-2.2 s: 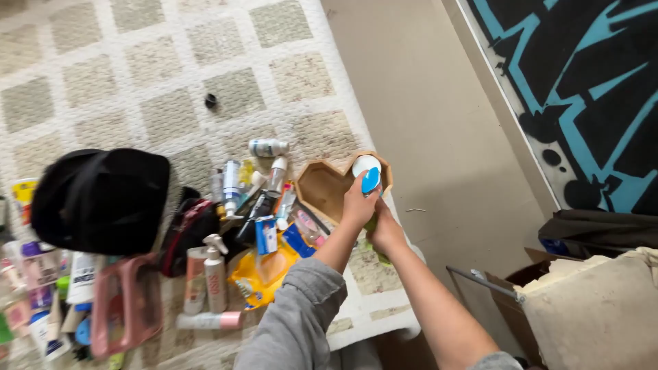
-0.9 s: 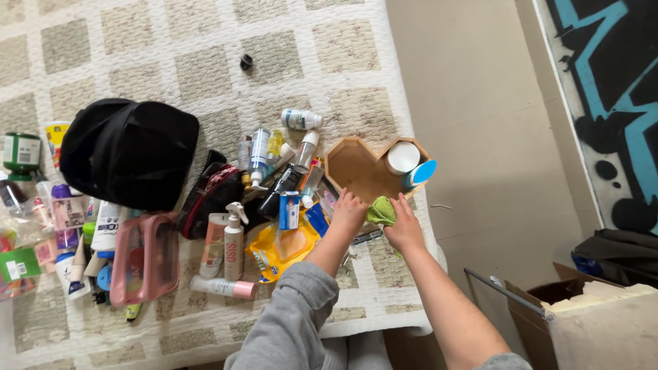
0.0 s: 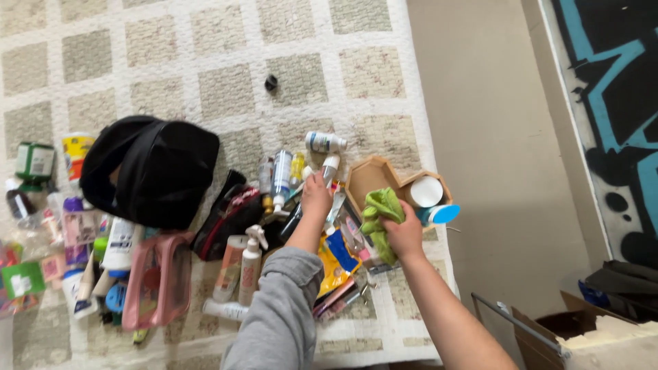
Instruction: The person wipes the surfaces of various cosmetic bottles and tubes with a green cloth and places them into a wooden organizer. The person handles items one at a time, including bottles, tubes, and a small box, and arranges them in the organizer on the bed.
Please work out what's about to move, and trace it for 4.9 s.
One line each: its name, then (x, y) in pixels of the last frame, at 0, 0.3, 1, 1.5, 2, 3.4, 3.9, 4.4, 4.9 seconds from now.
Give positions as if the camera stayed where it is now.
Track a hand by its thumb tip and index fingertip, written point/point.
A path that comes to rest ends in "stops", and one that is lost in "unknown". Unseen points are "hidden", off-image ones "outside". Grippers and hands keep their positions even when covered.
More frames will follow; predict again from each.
green cloth: (379, 216) (382, 219) (361, 199) (378, 184) (375, 229) (336, 206) (318, 217) (315, 186) (345, 198)
clear bottle with white cap: (328, 170) (330, 166) (351, 211) (366, 211) (358, 179) (379, 167) stops
blue pump bottle with white label: (282, 177) (282, 177) (282, 177) (282, 177) (282, 177) (282, 177) (283, 170) (289, 228) (330, 261)
left hand: (330, 189)/(319, 174) (334, 180)/(322, 161) (360, 222)/(357, 200) (365, 216)/(364, 198) (377, 191)/(351, 168) (296, 201)/(287, 196) (295, 186)/(279, 181) (310, 244)/(309, 222) (327, 296)/(321, 253)
right hand: (379, 217)/(393, 200) (379, 216)/(394, 200) (356, 177)/(362, 181) (381, 177)/(387, 185) (374, 223)/(389, 210) (340, 215)/(343, 191) (319, 221)/(322, 200) (281, 216)/(303, 180) (348, 187)/(358, 190)

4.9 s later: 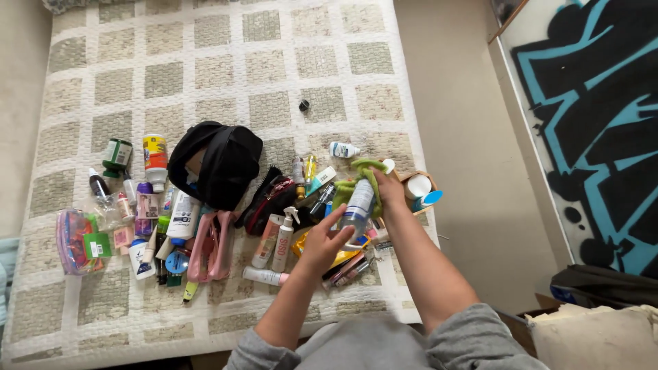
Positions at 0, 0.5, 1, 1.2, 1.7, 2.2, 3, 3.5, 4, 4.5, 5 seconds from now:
green cloth: (362, 180) (326, 204) (371, 196) (388, 191) (340, 186) (364, 179) (359, 196) (359, 190) (377, 187) (370, 181) (366, 176)
blue pump bottle with white label: (358, 207) (362, 193) (353, 181) (349, 191) (352, 204) (355, 217) (314, 225) (348, 259) (357, 246) (352, 260) (350, 264)
left hand: (354, 233)/(348, 209) (371, 212)/(358, 181) (344, 173)/(354, 173) (367, 205)/(346, 181) (368, 218)/(347, 190) (373, 230)/(350, 208) (354, 220)/(345, 208) (354, 211)/(322, 180) (356, 206)/(334, 175) (369, 214)/(340, 178) (366, 214)/(342, 182)
right hand: (365, 169)/(371, 176) (363, 188)/(372, 188) (354, 209)/(361, 211) (406, 189)/(396, 187) (343, 201)/(344, 185) (361, 167)/(363, 186) (375, 164)/(365, 183) (366, 201)/(360, 205) (372, 181)/(363, 188) (368, 175)/(369, 179) (353, 185)/(365, 182)

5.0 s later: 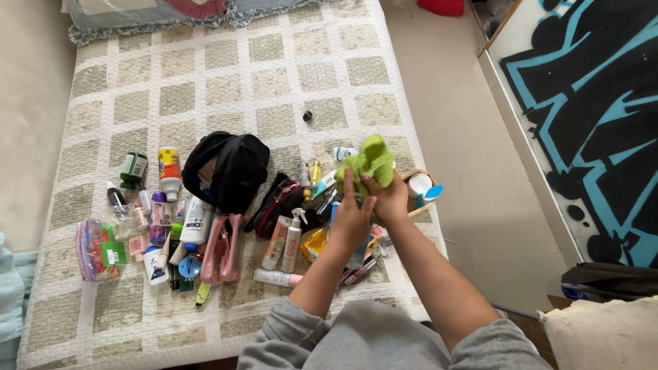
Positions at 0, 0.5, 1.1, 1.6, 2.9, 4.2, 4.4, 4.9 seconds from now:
green cloth: (369, 166) (361, 186) (392, 230) (412, 226) (358, 218) (360, 167) stops
blue pump bottle with white label: (359, 243) (336, 169) (401, 180) (414, 189) stops
glossy black bottle: (324, 200) (324, 200) (324, 200) (324, 200) (335, 198) (350, 200) stops
left hand: (371, 197)/(347, 171) (354, 166)/(326, 158) (411, 191)/(399, 176) (418, 201)/(409, 187) (336, 215)/(322, 209) (355, 199)/(345, 194) (350, 194)/(345, 193) (355, 204)/(347, 196)
right hand: (358, 175)/(369, 172) (349, 203)/(355, 199) (404, 239)/(403, 213) (405, 230)/(409, 208) (364, 223)/(363, 211) (356, 169)/(373, 169) (352, 169)/(374, 165) (347, 168)/(359, 170)

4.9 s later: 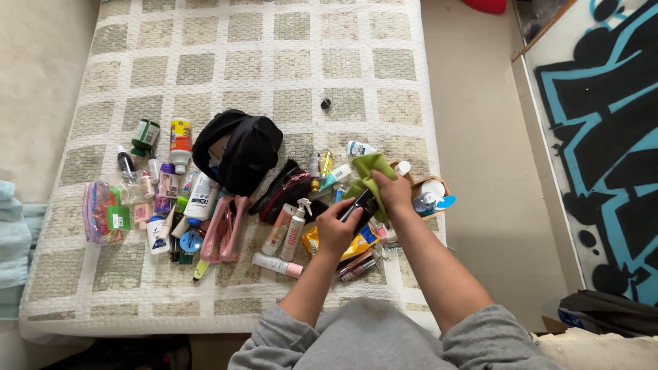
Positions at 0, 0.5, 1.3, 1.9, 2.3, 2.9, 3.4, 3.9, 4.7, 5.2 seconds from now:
green cloth: (370, 175) (369, 183) (347, 161) (360, 152) (349, 165) (367, 153) (347, 178) (347, 199) (397, 248) (391, 222)
glossy black bottle: (361, 208) (338, 184) (361, 216) (355, 185) (349, 195) (359, 197) (357, 211) (338, 170) (374, 182) (388, 168)
left hand: (363, 211)/(355, 201) (364, 192)/(346, 177) (358, 190)/(357, 194) (357, 187)/(354, 191) (358, 204)/(340, 194) (363, 213)/(345, 198) (361, 225)/(344, 212) (335, 188)/(338, 189) (377, 196)/(362, 183) (384, 183)/(377, 168)
right hand: (359, 172)/(371, 174) (360, 176)/(366, 180) (340, 169)/(348, 147) (368, 158)/(368, 165) (343, 163)/(352, 161) (389, 160)/(377, 166) (346, 177)/(353, 174) (325, 202)/(327, 197) (391, 249)/(398, 217) (383, 207)/(387, 183)

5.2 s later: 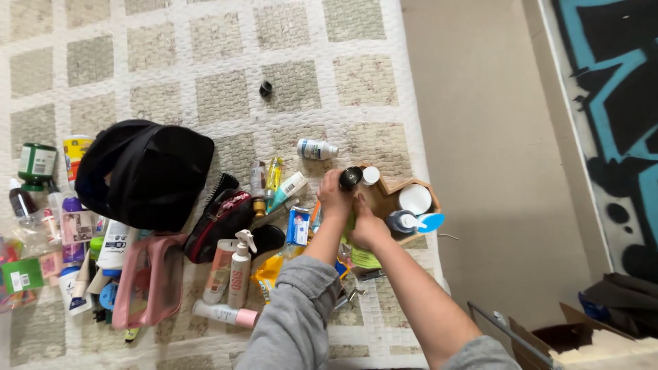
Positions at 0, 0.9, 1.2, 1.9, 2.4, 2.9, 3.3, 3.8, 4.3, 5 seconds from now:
green cloth: (360, 252) (328, 220) (315, 224) (275, 245) (317, 247) (336, 238) (316, 262) (349, 257) (369, 287) (374, 262)
clear bottle with gold cap: (258, 185) (258, 185) (267, 170) (293, 238) (331, 335) (334, 357) (328, 313) (323, 276) (356, 205) (383, 192)
left hand: (355, 189)/(343, 172) (289, 203)/(279, 189) (271, 177)/(258, 166) (294, 203)/(289, 189) (337, 276)/(335, 254) (333, 305)/(342, 274) (299, 247)/(292, 225) (330, 309)/(339, 273) (367, 210)/(354, 193) (387, 206)/(378, 184)
right hand: (348, 235)/(354, 197) (335, 229)/(341, 210) (319, 232)/(324, 213) (285, 252)/(290, 214) (309, 244)/(331, 234) (337, 246)/(344, 239) (292, 289)/(304, 268) (340, 252)/(336, 256) (344, 268)/(361, 262) (364, 230)/(381, 213)

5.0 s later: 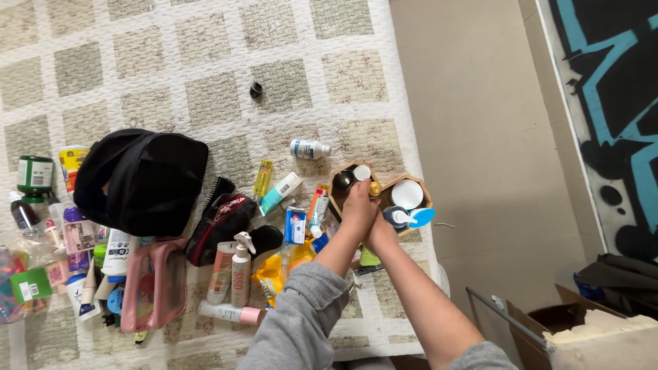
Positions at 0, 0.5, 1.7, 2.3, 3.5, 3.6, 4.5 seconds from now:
green cloth: (367, 257) (341, 233) (334, 224) (291, 246) (323, 241) (349, 239) (331, 241)
small white bottle with teal label: (309, 149) (309, 149) (309, 198) (315, 268) (328, 310) (314, 307) (328, 280)
left hand: (379, 202)/(368, 180) (328, 212)/(327, 208) (318, 213)/(306, 186) (325, 273)/(317, 248) (358, 344)/(338, 278) (353, 344)/(332, 275) (323, 255)/(326, 250)
right hand: (356, 227)/(372, 209) (342, 226)/(347, 218) (345, 218)/(350, 211) (309, 241)/(307, 236) (351, 222)/(331, 221) (339, 237)/(329, 225) (322, 251)/(339, 237)

